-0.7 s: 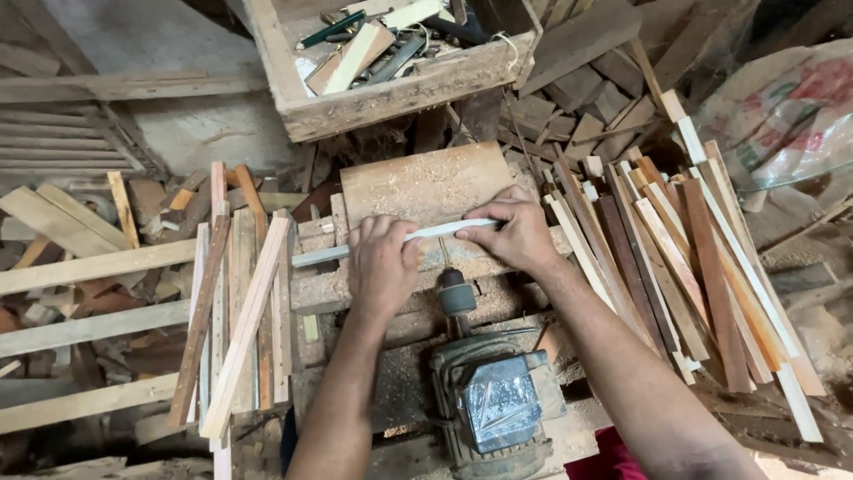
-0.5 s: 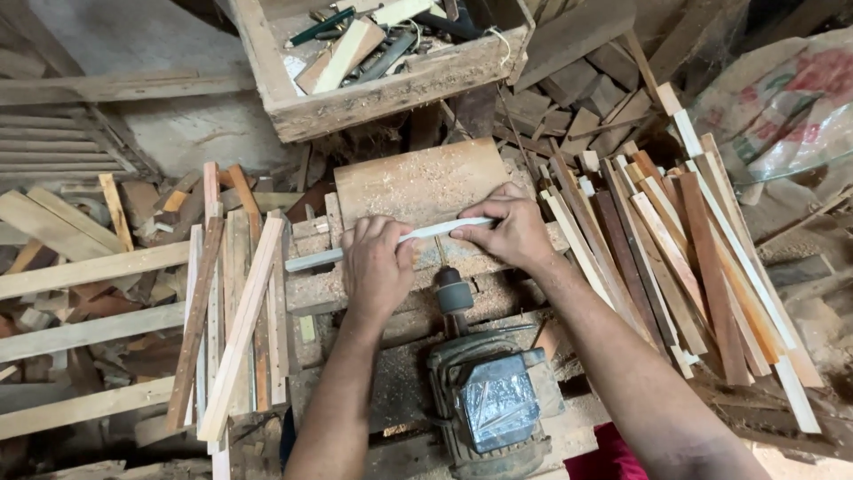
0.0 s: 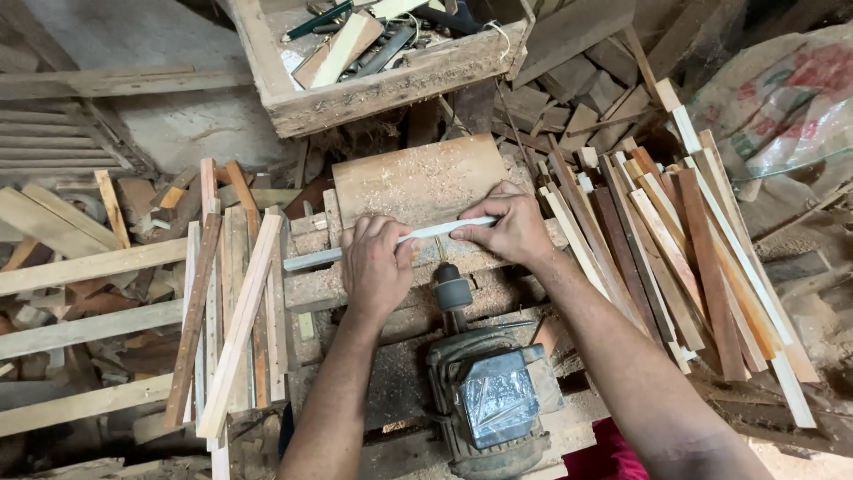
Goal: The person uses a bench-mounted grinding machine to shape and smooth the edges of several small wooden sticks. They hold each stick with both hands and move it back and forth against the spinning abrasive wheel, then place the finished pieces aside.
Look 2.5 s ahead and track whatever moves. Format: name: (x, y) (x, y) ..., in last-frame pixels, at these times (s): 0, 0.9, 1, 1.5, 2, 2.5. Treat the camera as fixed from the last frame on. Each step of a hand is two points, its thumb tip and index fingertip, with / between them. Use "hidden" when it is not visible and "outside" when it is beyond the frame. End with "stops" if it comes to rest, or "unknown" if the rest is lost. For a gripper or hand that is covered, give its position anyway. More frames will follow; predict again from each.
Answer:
pale whitish wooden stick: (409, 236) (393, 234) (393, 237) (393, 241) (380, 236) (372, 241)
right hand: (456, 235)/(465, 222) (456, 228)/(460, 210) (457, 230)/(460, 212) (460, 235)/(463, 221) (457, 224)/(455, 206) (454, 230)/(454, 216)

